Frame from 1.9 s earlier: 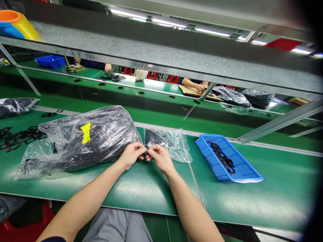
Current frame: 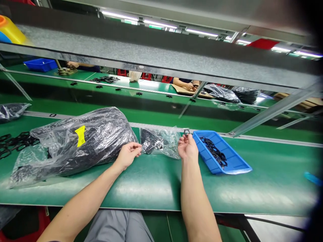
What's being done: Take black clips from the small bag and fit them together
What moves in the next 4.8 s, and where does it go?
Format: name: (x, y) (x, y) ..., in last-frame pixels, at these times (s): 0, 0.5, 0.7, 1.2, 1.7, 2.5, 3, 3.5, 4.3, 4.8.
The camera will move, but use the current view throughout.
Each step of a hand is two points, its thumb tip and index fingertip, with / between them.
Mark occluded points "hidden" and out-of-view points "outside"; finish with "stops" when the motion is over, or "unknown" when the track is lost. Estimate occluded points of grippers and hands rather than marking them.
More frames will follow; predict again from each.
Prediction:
black plastic clip frame: hidden hidden hidden hidden (42, 157) (47, 149) (42, 149) (91, 137) (142, 146) (140, 146)
small black ring clip: hidden hidden hidden hidden hidden (163, 144) (165, 144) (171, 139) (149, 144) (145, 146)
left hand: (142, 149)/(142, 147) (143, 151)/(143, 150) (143, 151)/(144, 150) (143, 152)/(144, 152) (142, 151)/(144, 150) (54, 152)/(50, 150) (38, 147)/(40, 148) (89, 140)/(89, 138) (141, 146)/(141, 144) (140, 145)/(140, 144)
right hand: (189, 132)/(187, 135) (213, 142)/(215, 140) (190, 135)/(189, 134) (161, 147)/(158, 144) (161, 144)/(161, 145) (164, 143)/(161, 142) (165, 143)/(163, 141) (171, 137)/(172, 132) (150, 145)/(151, 144) (146, 148)/(146, 147)

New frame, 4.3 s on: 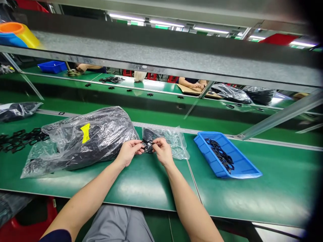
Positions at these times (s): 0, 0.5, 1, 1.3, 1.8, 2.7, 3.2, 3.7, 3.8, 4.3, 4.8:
small black ring clip: (151, 143) (147, 145) (146, 145) (146, 146) stops
left hand: (143, 145)/(143, 142) (142, 144)/(142, 143) (145, 147)/(145, 144) (146, 150)/(146, 144) (143, 151)/(147, 148) (144, 148)/(145, 147) (144, 146)/(143, 145) (144, 148)/(144, 146) (144, 148)/(144, 146) (143, 147)/(142, 145) (143, 146)/(142, 144)
right hand: (152, 144)/(153, 143) (147, 147)/(148, 146) (146, 147)/(148, 146) (147, 147)/(147, 146) (148, 144)/(146, 145) (146, 148)/(146, 145) (150, 145)/(151, 143) (147, 147)/(149, 145) stops

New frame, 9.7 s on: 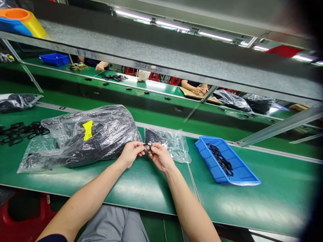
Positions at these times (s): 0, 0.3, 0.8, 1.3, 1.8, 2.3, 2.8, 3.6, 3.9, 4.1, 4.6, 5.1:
right hand: (151, 148)/(153, 145) (151, 147)/(153, 144) (149, 147)/(150, 148) (147, 151)/(147, 149) (145, 153)/(148, 151) (144, 152)/(145, 150) (150, 149)/(148, 149) (149, 149)/(149, 147) stops

